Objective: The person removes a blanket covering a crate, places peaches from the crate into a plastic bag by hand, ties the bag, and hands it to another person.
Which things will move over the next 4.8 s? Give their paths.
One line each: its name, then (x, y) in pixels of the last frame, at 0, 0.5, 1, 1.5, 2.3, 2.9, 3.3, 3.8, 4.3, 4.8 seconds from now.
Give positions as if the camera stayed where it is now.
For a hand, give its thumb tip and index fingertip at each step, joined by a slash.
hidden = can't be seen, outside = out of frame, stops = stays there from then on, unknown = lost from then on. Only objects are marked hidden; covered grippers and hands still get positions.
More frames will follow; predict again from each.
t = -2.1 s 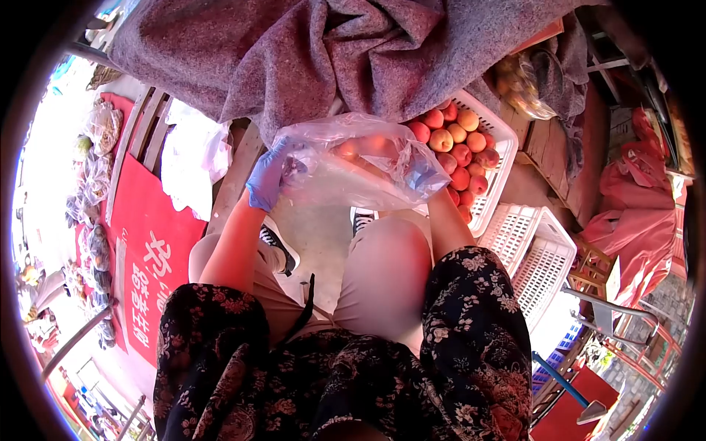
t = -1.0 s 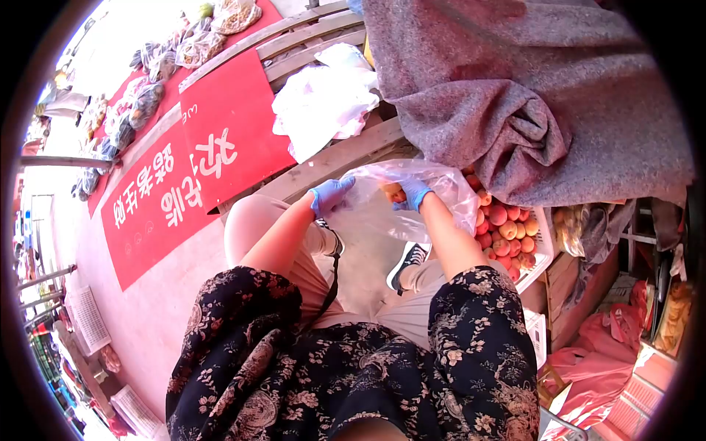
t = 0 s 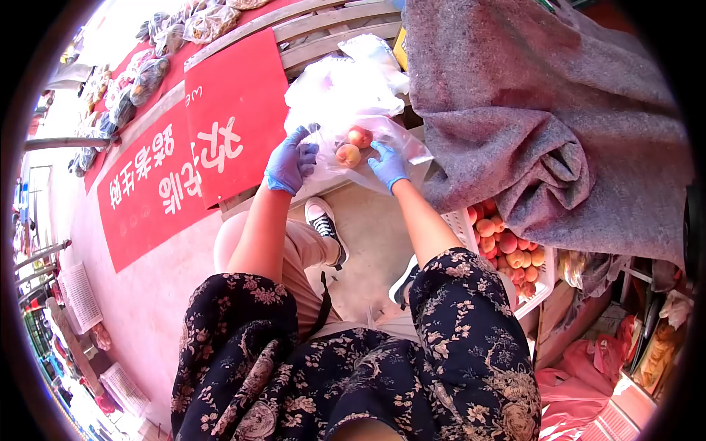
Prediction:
clear plastic bag: (364, 154) (354, 169) (343, 228) (421, 280) (470, 287) (475, 273) (458, 273) (456, 280) (437, 260) (435, 271)
handful of peaches: (354, 147) (377, 180) (405, 227) (439, 285) (457, 280) (471, 263) (455, 263) hidden hidden hidden
handful of peaches: hidden hidden hidden hidden hidden (525, 260) (514, 266) (419, 260) (395, 252) (421, 260)
left hand: (304, 128)/(317, 129) (309, 162)/(321, 160) (358, 172)/(387, 171) (393, 253)/(404, 239) (447, 274)/(451, 264) (452, 260)/(455, 246) (435, 252)/(437, 242) (433, 278)/(433, 269) (402, 257)/(405, 244) (411, 254)/(415, 243)
right hand: (370, 160)/(374, 141) (399, 179)/(428, 148) (365, 222)/(388, 196) (459, 283)/(457, 270) (508, 285)/(507, 282) (510, 258)/(533, 255) (522, 258)/(510, 257) (428, 246)/(418, 247) (402, 244)/(401, 243) (505, 241)/(508, 243)

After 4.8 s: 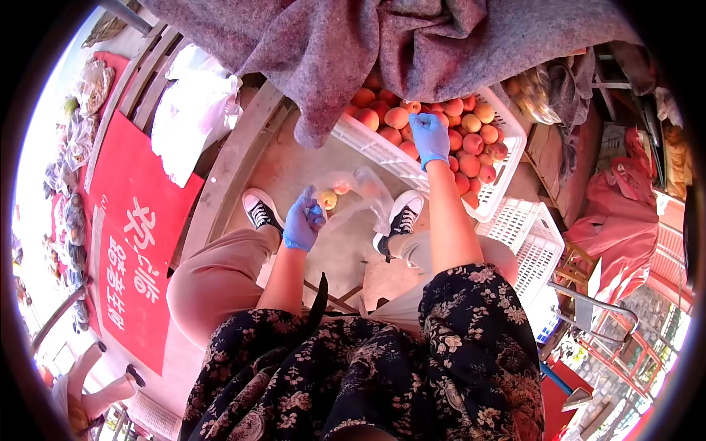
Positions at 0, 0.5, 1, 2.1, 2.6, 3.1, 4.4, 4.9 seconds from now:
clear plastic bag: (353, 198) (355, 193) (346, 198) (343, 223) (341, 199) (342, 196) (347, 195) (350, 206)
handful of peaches: (398, 118) (399, 120) (399, 118) (352, 203) (342, 214) (337, 201) hidden hidden
handful of peaches: hidden hidden hidden hidden hidden hidden (419, 116) (429, 141)
left hand: (311, 200)/(314, 186) (313, 197)/(316, 183) (302, 205)/(306, 189) (297, 211)/(303, 205) (309, 218)/(315, 209) (307, 198)/(313, 190) (312, 193)/(319, 187) (304, 205)/(311, 207)
right hand: (410, 117)/(421, 117) (387, 119)/(409, 120) (384, 124)/(409, 115) (367, 171)/(335, 187) (344, 184)/(332, 193) (338, 186)/(340, 197) (406, 106)/(430, 105) (446, 129)/(428, 128)

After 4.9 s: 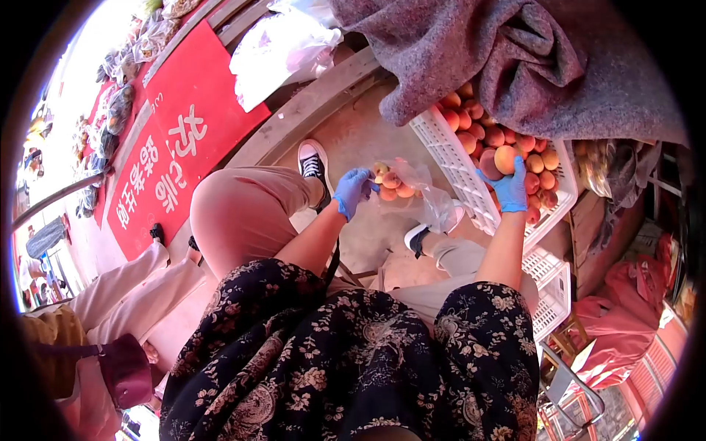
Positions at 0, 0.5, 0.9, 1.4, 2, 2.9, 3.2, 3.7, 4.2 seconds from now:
clear plastic bag: (410, 190) (400, 189) (411, 184) (431, 191) (425, 186) (408, 194) (407, 187) (398, 174) (408, 180)
handful of peaches: (500, 162) (383, 190) (391, 191) hidden hidden hidden hidden hidden hidden
handful of peaches: hidden hidden hidden (494, 188) (497, 186) (469, 181) (390, 195) (391, 180) hidden
left hand: (368, 172)/(373, 177) (369, 183)/(373, 182) (381, 177)/(387, 173) (404, 177)/(407, 173) (395, 169)/(400, 168) (370, 169)/(377, 169) (368, 181)/(373, 180) (380, 177)/(377, 183) (389, 179)/(386, 184)
right hand: (520, 158)/(502, 151) (375, 173)/(377, 178) (392, 177)/(389, 180) (495, 180)/(503, 183) (485, 186)/(497, 179) (491, 161)/(453, 151) (401, 177)/(387, 178) (406, 175)/(402, 174) (417, 183)/(412, 187)

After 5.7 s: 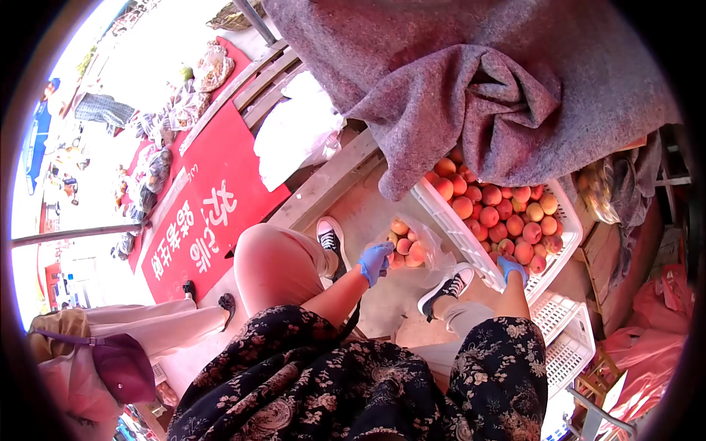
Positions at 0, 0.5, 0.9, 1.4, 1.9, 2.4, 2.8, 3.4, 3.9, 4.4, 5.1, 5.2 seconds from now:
clear plastic bag: (414, 245) (403, 261) (390, 272) (402, 248) (397, 246) (401, 250) (422, 254) (427, 248) (418, 254) (406, 247) (431, 245) (432, 243)
handful of peaches: (507, 260) (506, 237) (409, 259) (398, 248) (397, 245) hidden hidden hidden hidden hidden hidden hidden
handful of peaches: hidden hidden hidden hidden hidden hidden hidden (515, 249) (507, 231) (394, 261) hidden hidden
left hand: (393, 243)/(390, 253) (379, 255)/(381, 260) (369, 265)/(374, 269) (375, 250)/(376, 256) (373, 247)/(381, 244) (372, 247)/(378, 241) (401, 253)/(408, 246) (402, 249)/(407, 243) (391, 252)/(397, 242) (376, 255)/(383, 246) (413, 247)/(416, 241) (413, 246)/(418, 239)
right hand: (499, 258)/(515, 270) (491, 233)/(514, 242) (419, 253)/(410, 246) (388, 250)/(405, 254) (418, 226)/(436, 205) (447, 224)/(445, 222) (502, 237)/(503, 235) (500, 252)/(522, 241) (530, 241)/(504, 223) (384, 271)/(393, 261) (514, 232)/(531, 223) (515, 231)/(532, 220)

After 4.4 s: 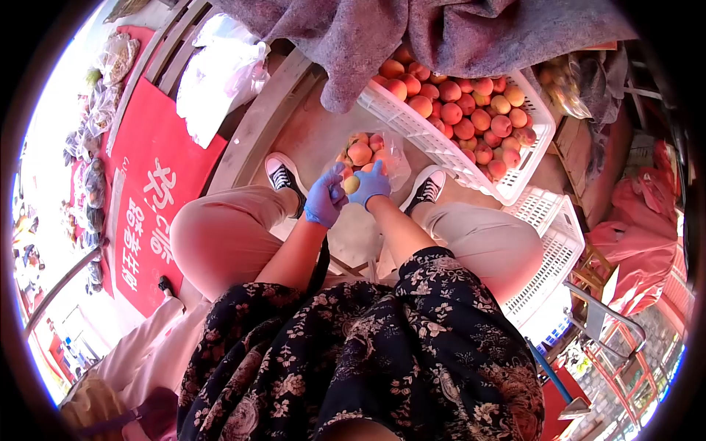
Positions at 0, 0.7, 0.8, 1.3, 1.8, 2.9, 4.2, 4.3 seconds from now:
clear plastic bag: (370, 160) (398, 151) (399, 148) (388, 144) (373, 157) (383, 144) (376, 163) (375, 164)
handful of peaches: hidden (505, 123) (505, 123) (494, 121) (414, 145) hidden hidden hidden
handful of peaches: hidden hidden hidden hidden hidden (423, 99) (371, 169) (361, 176)
left hand: (338, 177)/(343, 165) (378, 157)/(380, 150) (378, 156)/(381, 147) (369, 150)/(376, 142) (354, 157)/(360, 144) (356, 150)/(362, 142) (332, 177)/(335, 166) (333, 179)/(335, 167)
right hand: (351, 192)/(358, 180) (484, 126)/(502, 115) (484, 125)/(501, 113) (476, 122)/(497, 117) (437, 145)/(416, 137) (414, 99)/(428, 95) (371, 158)/(362, 153) (357, 163)/(356, 158)

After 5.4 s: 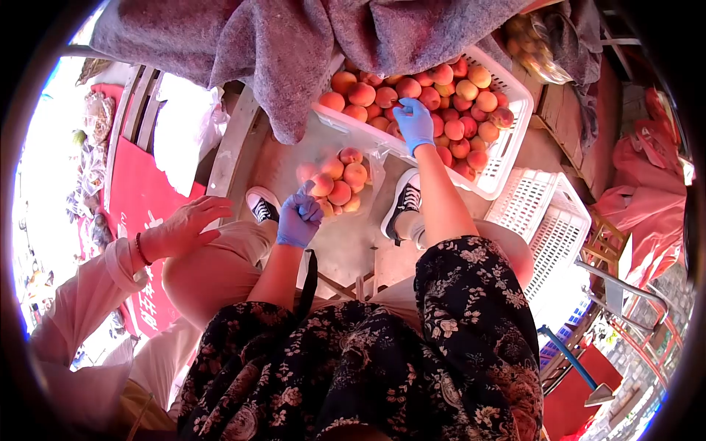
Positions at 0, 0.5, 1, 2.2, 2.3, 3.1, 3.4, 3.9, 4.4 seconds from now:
clear plastic bag: (340, 179) (333, 166) (331, 174) (316, 170) (313, 174) (308, 192) (309, 187) (313, 188) (308, 217)
handful of peaches: hidden (355, 91) (380, 107) (354, 90) (359, 88) (334, 170) (343, 162) hidden hidden
left hand: (304, 198)/(311, 184) (302, 191)/(310, 176) (297, 196)/(294, 197) (288, 193)/(294, 176) (287, 194)/(292, 178) (278, 210)/(280, 197) (272, 205)/(275, 190) (269, 207)/(270, 199) (264, 224)/(274, 224)
right hand: (393, 107)/(399, 100) (355, 92)/(351, 77) (379, 86)/(371, 93) (343, 72)/(351, 61) (350, 71)/(356, 66) (329, 180)/(345, 153) (338, 163)/(351, 146) (367, 160)/(380, 159) (349, 172)/(350, 186)

